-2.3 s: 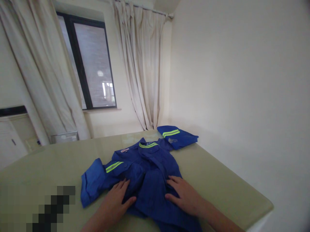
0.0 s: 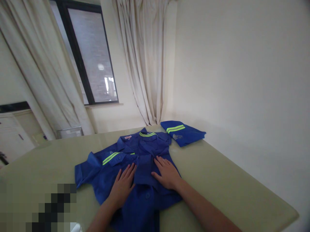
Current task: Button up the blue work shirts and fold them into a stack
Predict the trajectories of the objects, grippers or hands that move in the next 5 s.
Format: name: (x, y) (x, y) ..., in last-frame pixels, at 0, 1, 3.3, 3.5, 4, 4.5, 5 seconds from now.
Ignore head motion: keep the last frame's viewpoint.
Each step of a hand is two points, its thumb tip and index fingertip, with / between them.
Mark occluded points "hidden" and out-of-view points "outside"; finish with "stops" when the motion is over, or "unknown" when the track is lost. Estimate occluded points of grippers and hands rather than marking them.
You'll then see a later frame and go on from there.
blue work shirt with neon stripes: (139, 169) (139, 170) (139, 161) (136, 163) (135, 164) stops
left hand: (134, 181)/(136, 167) (130, 174)/(133, 168) (134, 177)/(136, 172) (135, 177)/(136, 178) (131, 187)/(138, 180) (140, 189)/(143, 181) (138, 185)/(139, 182)
right hand: (152, 172)/(154, 159) (155, 183)/(154, 166) unknown

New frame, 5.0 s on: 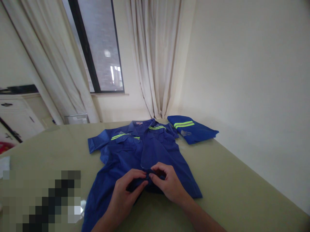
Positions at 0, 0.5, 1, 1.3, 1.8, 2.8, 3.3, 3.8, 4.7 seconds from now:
left hand: (145, 181)/(146, 178) (142, 180)/(146, 177) (141, 182)/(147, 172) (144, 182)/(146, 175) (147, 177)/(146, 175) (112, 173)/(111, 168) unknown
right hand: (150, 175)/(149, 174) (149, 177)/(148, 177) (148, 176)/(146, 180) (147, 179)/(145, 178) (149, 176)/(147, 181) (149, 175)/(149, 176) stops

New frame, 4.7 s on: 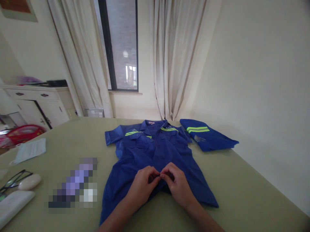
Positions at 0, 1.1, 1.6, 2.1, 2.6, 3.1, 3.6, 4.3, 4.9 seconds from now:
blue work shirt with neon stripes: (154, 160) (156, 160) (156, 161) (163, 172) (163, 167) stops
left hand: (160, 176)/(160, 179) (154, 175)/(156, 170) (115, 207)/(126, 187) (140, 196)/(142, 195) (159, 170)/(160, 169) (160, 169)/(163, 171) (162, 170)/(164, 173) (163, 171)/(167, 173) (161, 172)/(163, 169)
right hand: (161, 173)/(161, 177) (172, 170)/(167, 167) (198, 198)/(191, 180) (191, 187)/(192, 185) (169, 168)/(166, 163) (167, 165)/(168, 161) (169, 163)/(168, 156) (165, 162)/(167, 163) (166, 174)/(167, 175)

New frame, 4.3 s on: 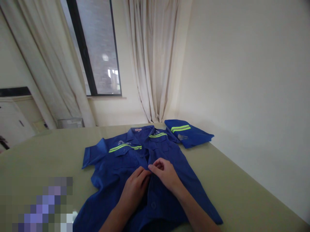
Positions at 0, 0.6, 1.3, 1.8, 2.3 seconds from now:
left hand: (148, 176)/(152, 177) (146, 178)/(149, 174) (144, 180)/(148, 179) (145, 178)/(149, 179) (144, 177)/(150, 170)
right hand: (149, 166)/(152, 167) (152, 178)/(153, 179) (151, 178)/(149, 181) (151, 176)/(149, 179) (149, 172)/(147, 178)

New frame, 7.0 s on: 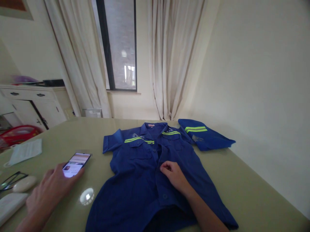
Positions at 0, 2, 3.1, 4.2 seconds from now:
blue work shirt with neon stripes: (157, 171) (164, 185) (161, 174) (160, 175)
left hand: (84, 167)/(67, 166) (148, 227)/(155, 224) (160, 166)/(162, 164) (158, 168)/(161, 167)
right hand: (161, 168)/(160, 171) (199, 214)/(196, 204) (164, 168)/(163, 158) (164, 166)/(161, 163)

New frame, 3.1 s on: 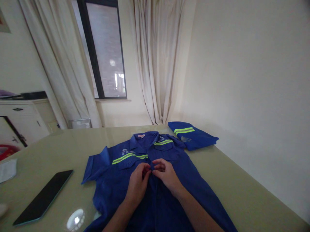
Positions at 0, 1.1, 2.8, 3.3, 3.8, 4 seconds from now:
blue work shirt with neon stripes: (151, 179) (150, 180) (153, 188) (153, 192) stops
right hand: (153, 172)/(152, 163) (153, 170)/(150, 167) outside outside outside outside

